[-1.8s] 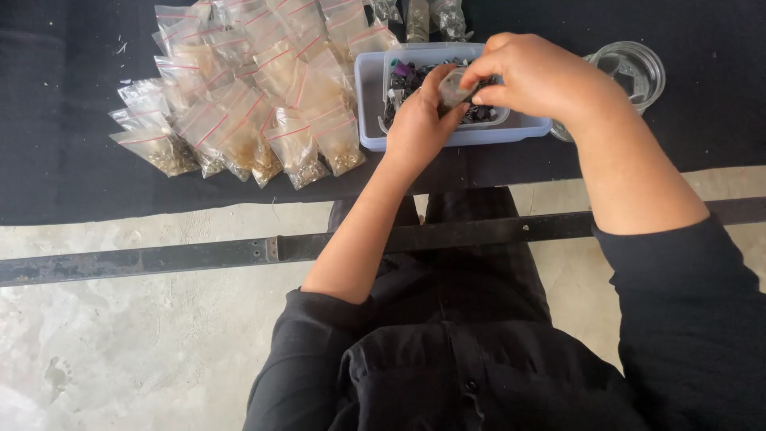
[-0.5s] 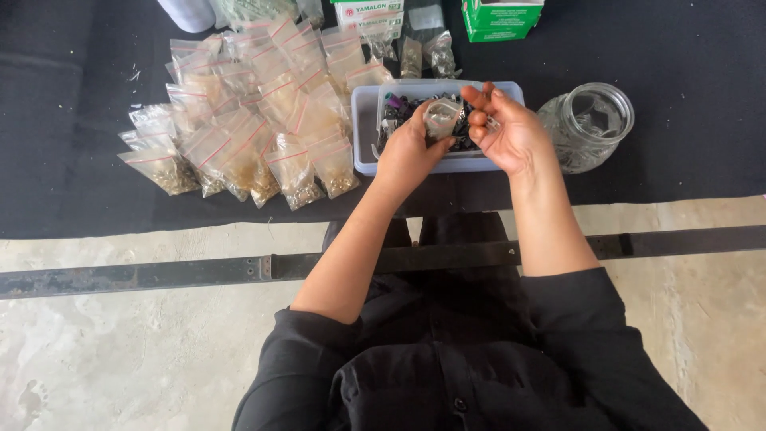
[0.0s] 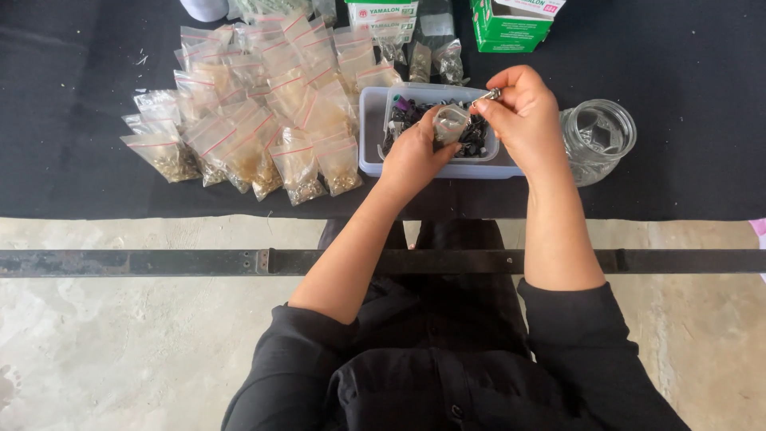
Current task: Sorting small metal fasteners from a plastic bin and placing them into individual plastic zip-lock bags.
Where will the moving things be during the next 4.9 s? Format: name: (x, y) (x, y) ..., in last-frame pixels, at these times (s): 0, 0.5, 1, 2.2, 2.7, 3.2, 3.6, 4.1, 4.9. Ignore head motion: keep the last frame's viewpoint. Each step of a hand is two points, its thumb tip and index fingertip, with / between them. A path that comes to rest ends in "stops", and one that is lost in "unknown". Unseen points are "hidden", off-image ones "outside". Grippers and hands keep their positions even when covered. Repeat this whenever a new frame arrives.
small silver metal fastener: (488, 97) (476, 110) hidden hidden hidden hidden hidden hidden hidden
small silver metal fastener: hidden hidden hidden (500, 130) (499, 116) (468, 122) hidden hidden hidden
left hand: (457, 148)/(442, 109) (459, 148)/(449, 110) (461, 149)/(447, 108) (461, 150)/(452, 112) stops
right hand: (482, 101)/(491, 91) (464, 114)/(460, 109) (475, 119)/(466, 114) (506, 125)/(509, 91) (496, 125)/(496, 101) (477, 125)/(464, 118) (480, 118)/(459, 122) (471, 120)/(457, 124) (472, 150)/(454, 138)

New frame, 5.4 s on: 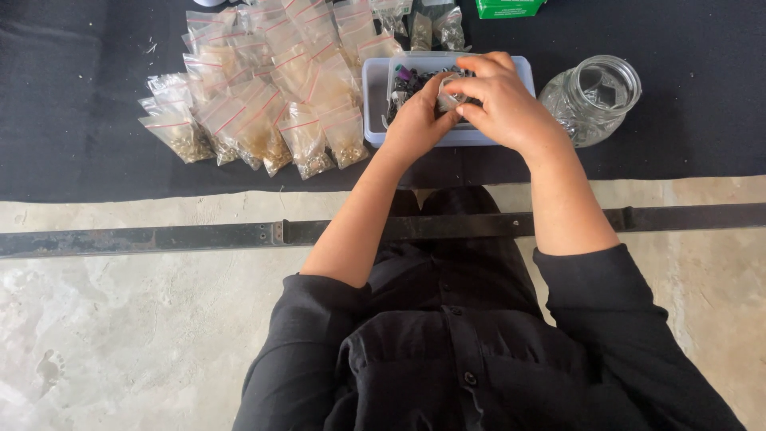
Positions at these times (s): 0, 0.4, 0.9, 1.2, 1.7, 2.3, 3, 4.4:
small clear zip-lock bag of metal fasteners: (450, 93) (452, 95) (451, 93) (466, 79) outside (439, 43) (431, 49) (431, 49)
left hand: (459, 111)/(449, 74) (463, 109)/(453, 78) (465, 111)/(452, 79) (459, 152)/(451, 111) (464, 250)/(490, 211) (464, 221)/(486, 209) (462, 223)/(486, 211) (459, 242)/(486, 212)
right hand: (459, 110)/(447, 92) (465, 105)/(464, 89) (468, 93)/(469, 98) (480, 70)/(483, 68) outside (448, 30)/(437, 26) (464, 37)/(466, 43) (457, 20)/(449, 27)

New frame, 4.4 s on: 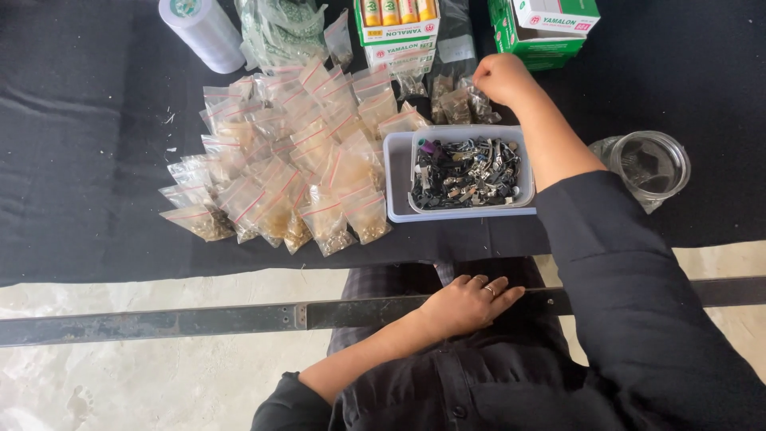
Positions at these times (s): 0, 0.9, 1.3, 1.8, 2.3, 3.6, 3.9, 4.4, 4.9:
small zip-lock bag with red seal: (410, 83) (414, 80) (479, 98) (484, 173) (483, 184) (478, 196) (475, 199) (471, 198) (457, 186)
left hand: (490, 313)/(520, 289) (494, 303)/(522, 288) (505, 307)/(518, 282) (475, 169)/(473, 139) (474, 173)/(475, 173) (476, 219)/(491, 187) (461, 185)/(485, 181) (461, 191)/(482, 171) (453, 182)/(465, 162)
right hand: (481, 78)/(472, 85) (422, 79)/(424, 82) (487, 93)/(494, 98) (490, 172)/(481, 169) (496, 177)/(492, 159) (484, 168)/(482, 172) (483, 173)/(475, 180) (492, 173)/(478, 158) (493, 170)/(494, 163)

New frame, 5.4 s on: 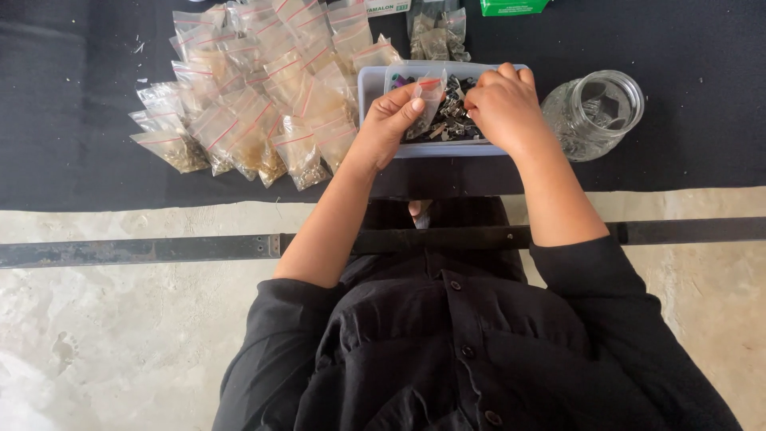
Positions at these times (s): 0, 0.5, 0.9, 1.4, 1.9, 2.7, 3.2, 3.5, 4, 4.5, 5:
right hand: (470, 109)/(466, 110) (484, 87)/(481, 87) (491, 70)/(482, 66) (485, 103)/(485, 103) (479, 105)/(477, 106) (492, 128)/(467, 139) (477, 81)/(454, 83) (467, 113)/(453, 112) (471, 94)/(465, 85) (463, 102)/(465, 101) (470, 93)/(474, 88)

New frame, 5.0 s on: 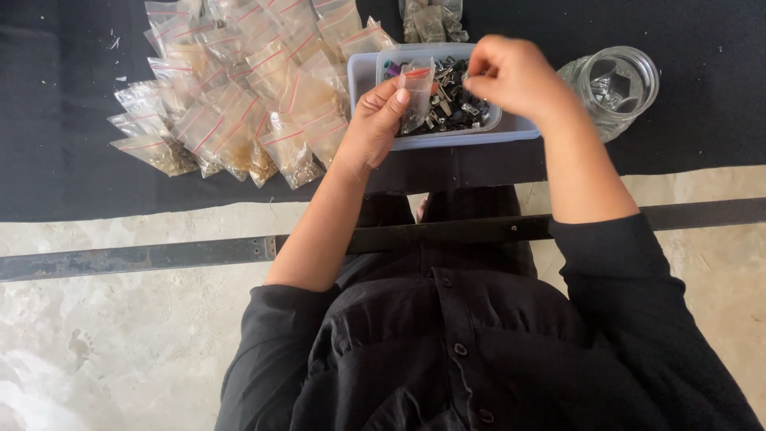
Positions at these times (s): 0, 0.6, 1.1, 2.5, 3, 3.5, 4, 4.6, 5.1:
small zip-lock bag with red seal: (416, 97) (417, 97) (417, 99) (404, 98) (402, 91) stops
small silver metal fastener: hidden (466, 106) (490, 74) hidden hidden hidden hidden hidden hidden
left hand: (407, 93)/(427, 76) (408, 92)/(428, 76) (407, 93)/(429, 76) (389, 86)/(411, 73) (393, 87)/(414, 71) (391, 87)/(410, 68) (391, 88)/(409, 68) (391, 82)/(411, 66) (393, 86)/(400, 63)
right hand: (468, 84)/(472, 79) (471, 110)/(487, 112) (495, 75)/(490, 81) (484, 120)/(485, 119) (443, 120)/(451, 122) (506, 58)/(505, 40) (448, 60)/(436, 55) (491, 45)/(491, 33) (434, 92)/(431, 89)

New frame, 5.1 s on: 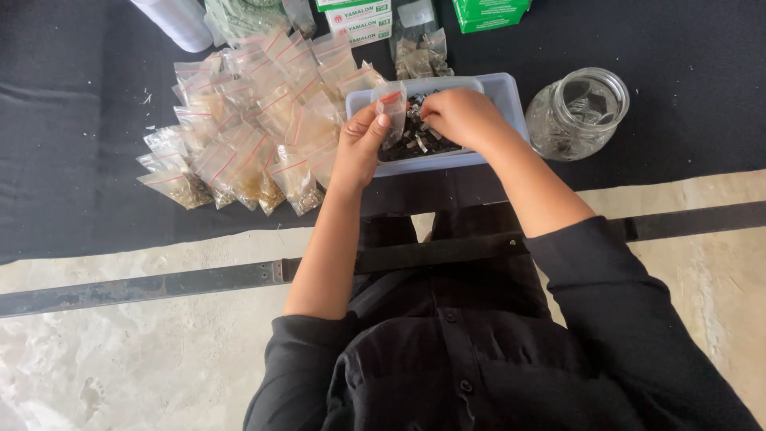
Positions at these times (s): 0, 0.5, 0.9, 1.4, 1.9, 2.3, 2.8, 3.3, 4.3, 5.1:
small zip-lock bag with red seal: (391, 116) (391, 117) (393, 112) (392, 116) (384, 115) (353, 123) (356, 131) (360, 116) (387, 78) (397, 83)
left hand: (387, 115)/(393, 95) (389, 115)/(393, 95) (385, 109)/(395, 90) (385, 116)/(395, 96) (372, 111)/(386, 93) (339, 128)/(348, 101) (343, 138)/(354, 108) (348, 121)/(359, 92) (381, 85)/(389, 60) (394, 93)/(398, 70)
right hand: (426, 120)/(423, 119) (432, 113)/(428, 106) (452, 99)/(450, 95) (452, 140)/(411, 147) (462, 109)/(425, 112) (416, 144)/(410, 138) (410, 136)/(400, 130) (442, 121)/(434, 130) (430, 86)/(422, 86) (427, 110)/(428, 113)

